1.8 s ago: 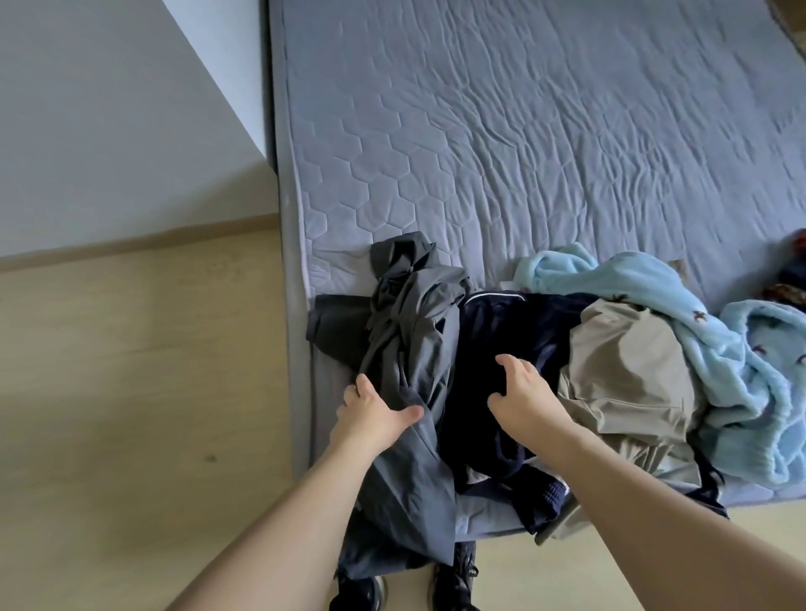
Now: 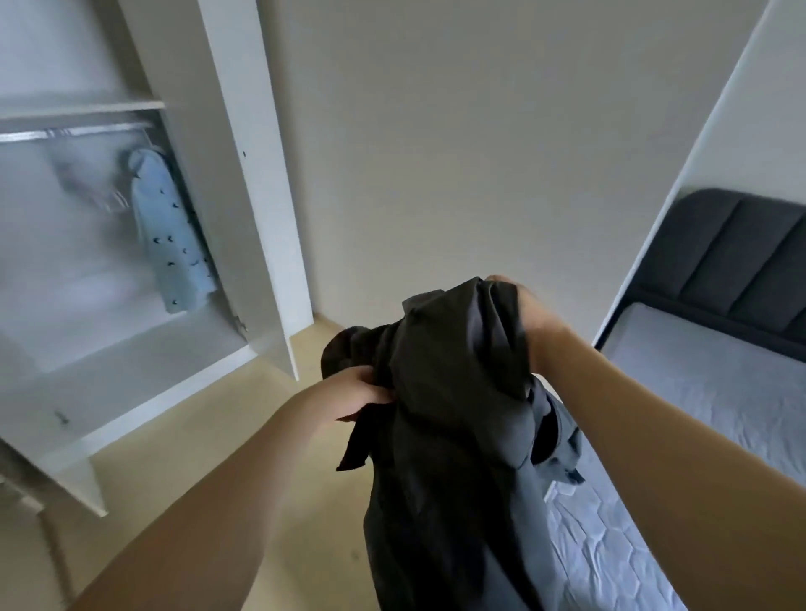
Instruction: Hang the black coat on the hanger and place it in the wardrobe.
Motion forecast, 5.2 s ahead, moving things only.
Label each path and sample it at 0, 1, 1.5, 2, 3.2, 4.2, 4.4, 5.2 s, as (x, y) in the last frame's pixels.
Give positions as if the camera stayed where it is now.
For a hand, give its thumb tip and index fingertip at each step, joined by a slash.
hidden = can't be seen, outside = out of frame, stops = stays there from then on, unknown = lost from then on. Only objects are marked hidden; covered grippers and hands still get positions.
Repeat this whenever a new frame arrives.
black coat: (460, 441) (247, 235) (239, 198) (188, 192) (102, 165) (94, 176) (105, 182) (128, 169)
left hand: (401, 393)/(402, 377) (216, 85)/(218, 87) (170, 69)/(179, 79) (119, 147)/(119, 119) (60, 77)/(65, 88) (40, 116)/(46, 129) (67, 136)/(76, 149) (87, 159)/(80, 162)
right hand: (484, 293)/(470, 300) (254, 152)/(248, 154) (224, 100)/(218, 112) (133, 92)/(126, 101) (73, 113)/(86, 104) (77, 103)/(86, 112) (86, 113)/(91, 120) (100, 135)/(108, 137)

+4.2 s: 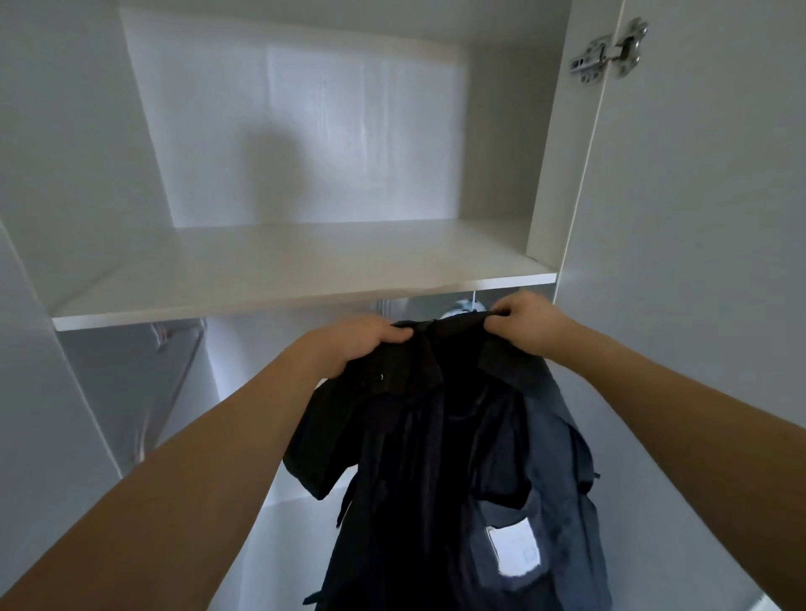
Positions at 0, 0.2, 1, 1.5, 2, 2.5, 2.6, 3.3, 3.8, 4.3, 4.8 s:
black coat: (453, 466) (468, 477) (503, 427) (501, 422) (479, 416) (483, 438) (486, 450) (529, 527) (489, 561) (496, 563) (528, 514)
white wire hanger: hidden hidden hidden hidden hidden (409, 367) (408, 373) (398, 475) (407, 473) (439, 431) (482, 347)
left hand: (412, 335)/(409, 352) (438, 370)/(436, 387) (416, 344)/(405, 343) (411, 348)/(399, 350) (400, 347)/(395, 347) (405, 339)/(400, 350) (406, 349)/(402, 361) (349, 477)/(362, 502) (367, 440)/(379, 472) (396, 403)/(408, 424) (496, 583)/(452, 550)
right hand: (487, 318)/(493, 335) (493, 338)/(495, 351) (479, 358)/(490, 360) (487, 353)/(494, 360) (472, 350)/(480, 349) (488, 352)/(490, 365) (494, 357)/(496, 371) (514, 376)/(520, 387) (479, 381)/(479, 384) (472, 374)/(481, 369) (504, 318)/(527, 321)

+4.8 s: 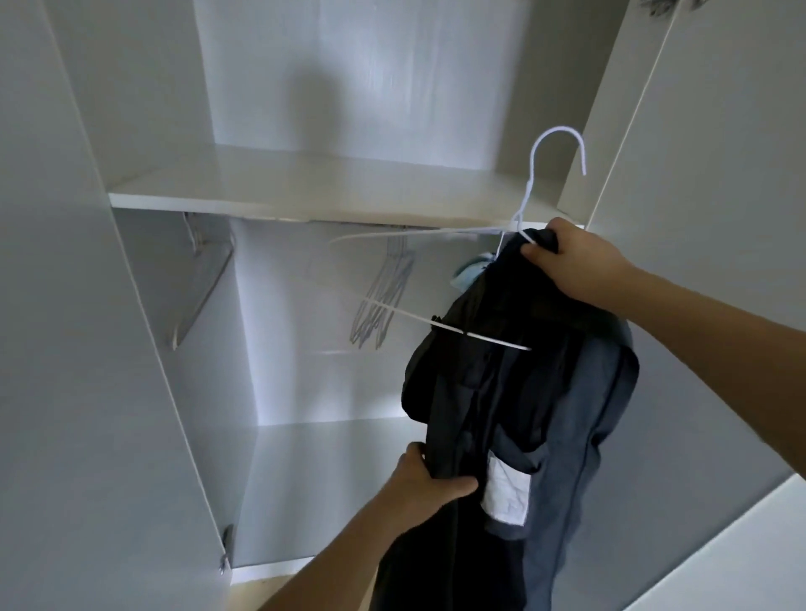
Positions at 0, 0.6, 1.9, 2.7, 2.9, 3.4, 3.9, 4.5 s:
black coat: (516, 422) (517, 408) (471, 397) (470, 350) (475, 355) (490, 340) (501, 360) (496, 412)
white wire hanger: (497, 271) (563, 302) (482, 300) (510, 242) (519, 249) (510, 227) (538, 243) (518, 306)
left hand: (477, 475)/(442, 452) (389, 299)/(394, 307) (432, 260)/(426, 277) (464, 168)/(464, 198) (446, 202)/(429, 222) (507, 179)/(506, 203) (471, 242)/(461, 254) (462, 313)/(453, 323)
right hand: (524, 243)/(546, 250) (581, 267)/(587, 288) (481, 261)/(491, 289) (513, 257)/(509, 255) (535, 223)/(533, 232) (512, 220)/(512, 217) (539, 247)/(539, 242) (499, 307)/(501, 300)

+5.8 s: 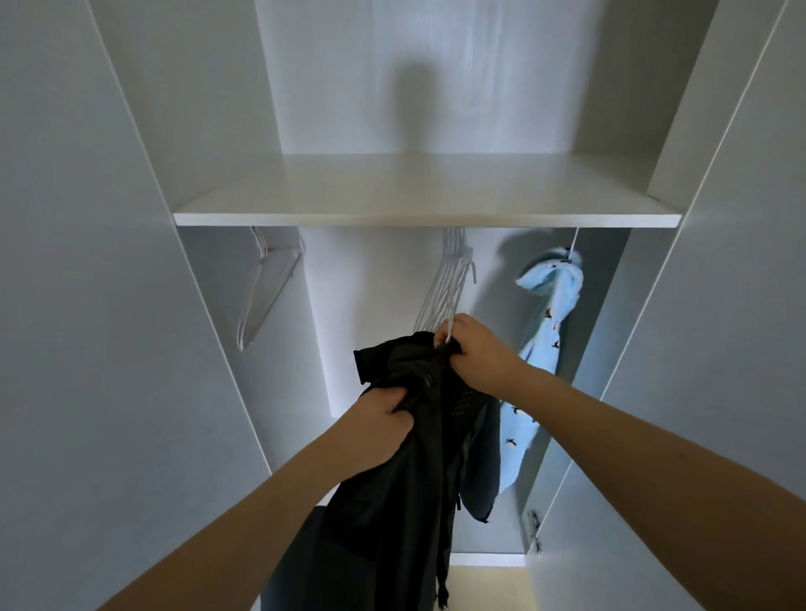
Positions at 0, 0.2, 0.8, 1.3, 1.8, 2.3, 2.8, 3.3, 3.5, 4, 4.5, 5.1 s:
black coat: (403, 479) (409, 470) (458, 422) (464, 403) (461, 401) (494, 434) (504, 397) (505, 339) (530, 362) (529, 336) (533, 334) (540, 347)
white wire hanger: (447, 346) (452, 336) (485, 310) (493, 314) (501, 337) (527, 342) (532, 316) (535, 265) (541, 253) (540, 238) (545, 252) (556, 252)
light blue patterned fleece garment: (539, 353) (539, 353) (539, 353) (539, 353) (539, 353) (539, 353) (539, 353) (539, 353) (539, 353) (539, 353) (553, 337) (566, 361)
left hand: (402, 410)/(403, 420) (416, 395)/(422, 401) (464, 349)/(470, 350) (467, 349)/(477, 349) (493, 378)/(500, 380) (538, 391)/(535, 384) (544, 366)/(543, 354) (541, 310)/(541, 302) (543, 297)/(543, 297) (544, 275)/(544, 275) (540, 290)/(546, 295) (554, 291)/(552, 290)
right hand: (457, 355)/(435, 348) (464, 346)/(441, 343) (490, 318)/(473, 312) (497, 318)/(481, 317) (510, 350)/(491, 344) (532, 355)/(516, 351) (542, 327)/(522, 321) (535, 275)/(528, 265) (541, 264)/(538, 260) (543, 249)/(537, 243) (569, 257)/(567, 247) (572, 316)/(576, 308)

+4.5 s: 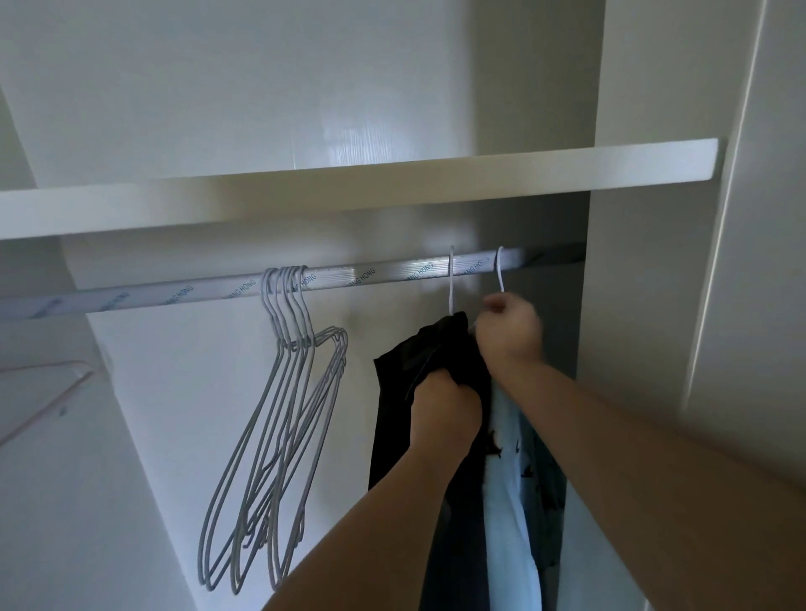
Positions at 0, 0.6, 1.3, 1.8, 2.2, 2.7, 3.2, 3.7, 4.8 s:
black coat: (460, 479) (480, 504) (468, 536) (463, 556) (458, 565) stops
white wire hanger: (451, 315) (473, 315) (471, 328) (473, 339) (477, 339) (465, 333) (465, 333) (465, 333) hidden
light blue patterned fleece garment: (506, 466) (540, 507) (545, 556) (555, 583) (554, 582) (506, 499) stops
left hand: (452, 387)/(462, 396) (480, 385)/(479, 382) (477, 410)/(484, 416) (497, 429)/(487, 444) (486, 433)/(483, 472) (550, 598)/(493, 486) unknown
right hand: (492, 318)/(486, 303) (523, 430)/(528, 412) (547, 462)/(537, 450) (560, 510)/(541, 462) (576, 516)/(551, 476) outside unknown

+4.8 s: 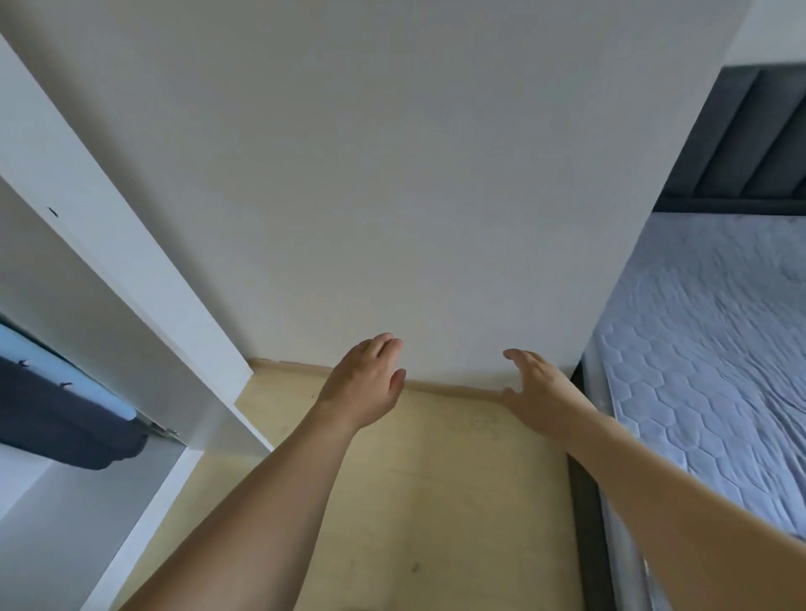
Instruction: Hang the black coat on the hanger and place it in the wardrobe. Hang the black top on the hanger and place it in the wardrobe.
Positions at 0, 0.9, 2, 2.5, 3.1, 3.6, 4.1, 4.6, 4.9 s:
left hand: (400, 370)/(399, 346) (731, 530)/(704, 494) outside outside outside outside unknown
right hand: (504, 387)/(504, 347) outside outside outside outside outside outside outside outside

